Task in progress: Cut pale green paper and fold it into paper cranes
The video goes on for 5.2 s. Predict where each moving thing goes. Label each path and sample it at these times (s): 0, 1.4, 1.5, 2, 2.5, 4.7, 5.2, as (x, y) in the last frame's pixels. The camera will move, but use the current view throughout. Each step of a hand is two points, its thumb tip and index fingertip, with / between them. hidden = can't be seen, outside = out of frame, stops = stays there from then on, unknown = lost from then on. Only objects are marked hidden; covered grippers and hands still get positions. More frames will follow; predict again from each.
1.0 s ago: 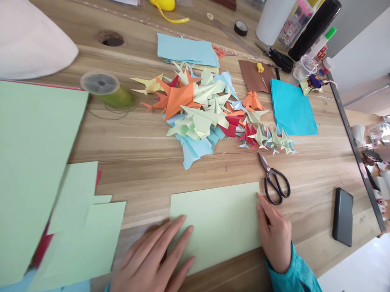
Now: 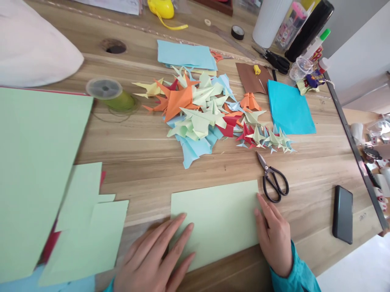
left hand: (185, 248)/(193, 229) (184, 247)/(192, 229) (185, 247)/(192, 229) (185, 246)/(192, 229) (186, 246)/(193, 229) (181, 225)/(190, 218) (184, 228)/(192, 219)

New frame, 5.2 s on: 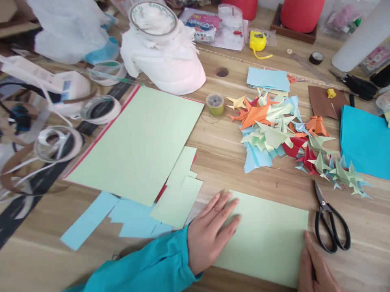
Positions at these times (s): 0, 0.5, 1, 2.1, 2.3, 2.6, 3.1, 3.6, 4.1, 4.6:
left hand: (231, 225)/(240, 220) (231, 226)/(240, 220) (230, 224)/(240, 218) (237, 248)/(244, 214) (236, 247)/(245, 211) (238, 249)/(246, 207) (236, 230)/(244, 204) (240, 247)/(246, 204) (240, 246)/(246, 203) (239, 243)/(246, 201)

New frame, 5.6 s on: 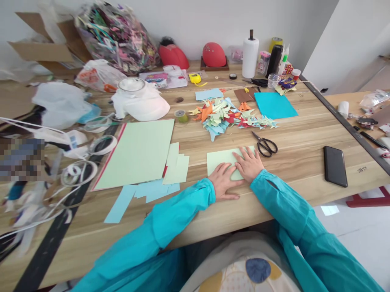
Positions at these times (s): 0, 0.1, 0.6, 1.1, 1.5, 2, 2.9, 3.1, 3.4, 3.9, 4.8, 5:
pale green rectangular paper sheet: (230, 162) (230, 162) (230, 162) (230, 162) (230, 162) (230, 162) (230, 162) (230, 162) (230, 162) (230, 151) (209, 152) (214, 156)
left hand: (239, 199)/(246, 181) (238, 199)/(246, 182) (214, 200)/(222, 185) (223, 208)/(226, 189) (247, 203)/(247, 183) (250, 200)/(247, 182) (208, 195)/(213, 193) (209, 193)/(208, 195) (228, 183)/(230, 180) (231, 165)/(231, 167) (215, 161)/(217, 163) (224, 165)/(225, 166)
right hand: (235, 164)/(233, 153) (235, 164)/(233, 153) (236, 164)/(234, 153) (235, 164)/(234, 153) (236, 163)/(234, 154) (237, 162)/(235, 154) (236, 162)/(235, 154) (236, 162)/(235, 155) (234, 174)/(233, 170) (232, 164)/(231, 166) (248, 152)/(242, 147) (235, 164)/(228, 162)

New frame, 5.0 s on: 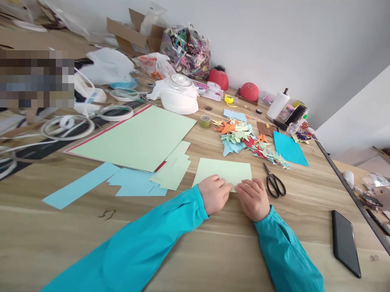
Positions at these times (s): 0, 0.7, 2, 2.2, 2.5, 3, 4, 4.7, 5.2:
pale green rectangular paper sheet: (223, 174) (238, 172) (215, 171) (215, 171) (226, 176) (243, 170) (229, 178) (252, 160) (235, 175)
left hand: (230, 188)/(229, 191) (222, 177)/(220, 181) (224, 181)/(226, 182) (226, 183)/(226, 185) (230, 191)/(232, 191) (211, 168)/(216, 168) (234, 192)/(240, 192) (218, 170)/(213, 150) (231, 181)/(232, 173)
right hand: (242, 193)/(236, 187) (258, 186)/(250, 181) (259, 184)/(252, 180) (258, 183)/(255, 176) (246, 192)/(236, 187) (266, 184)/(260, 177) (247, 195)/(239, 190) (270, 181)/(266, 178) (259, 180)/(252, 181)

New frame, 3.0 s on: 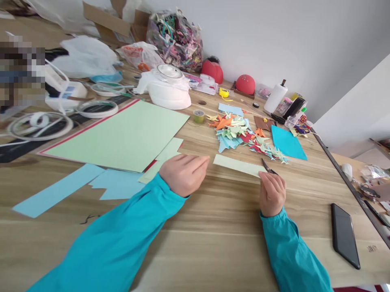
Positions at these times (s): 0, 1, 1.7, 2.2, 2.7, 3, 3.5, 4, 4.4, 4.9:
pale green rectangular paper sheet: (240, 166) (224, 176) (249, 155) (231, 172) (226, 174) (225, 172) (210, 157) (208, 157) (206, 157) (203, 157)
black-handled scissors: (269, 170) (269, 170) (269, 170) (269, 170) (269, 170) (269, 170) (268, 175) (272, 170) (267, 181) (261, 194)
left hand: (205, 166)/(210, 165) (230, 190)/(237, 189) (212, 167)/(206, 146) (226, 178)/(228, 170) (224, 170)/(222, 165) (223, 167)/(219, 163) (209, 157)/(205, 151) (206, 156)/(203, 148) (202, 153)/(202, 148) (197, 151)/(201, 148)
right hand: (264, 180)/(258, 173) (245, 193)/(236, 187) (269, 177)/(265, 174) (257, 176)/(250, 177) (252, 177)/(247, 179) (254, 177)/(250, 182) (270, 181)/(267, 173) (270, 172)/(267, 164) (272, 175)/(262, 168) (264, 176)/(240, 177)

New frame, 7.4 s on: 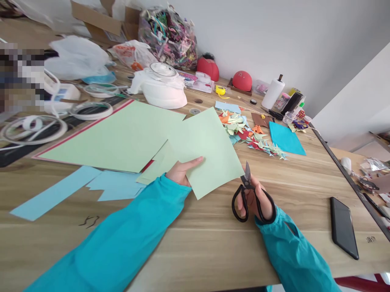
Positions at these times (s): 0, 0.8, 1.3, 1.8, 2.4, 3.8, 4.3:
pale green rectangular paper sheet: (206, 152) (202, 149) (201, 149) (200, 149) (197, 148) (197, 149) (208, 160)
left hand: (205, 157)/(204, 148) (207, 157)/(200, 149) (207, 157)/(199, 145) (208, 157)/(198, 144) (207, 156)/(197, 145) (207, 159)/(197, 143) (213, 164)/(205, 149)
right hand: (256, 184)/(240, 168) (257, 181)/(233, 179) (260, 178)/(235, 170) (260, 175)/(233, 171) (263, 173)/(234, 169) (266, 172)/(236, 169) (259, 173)/(230, 178)

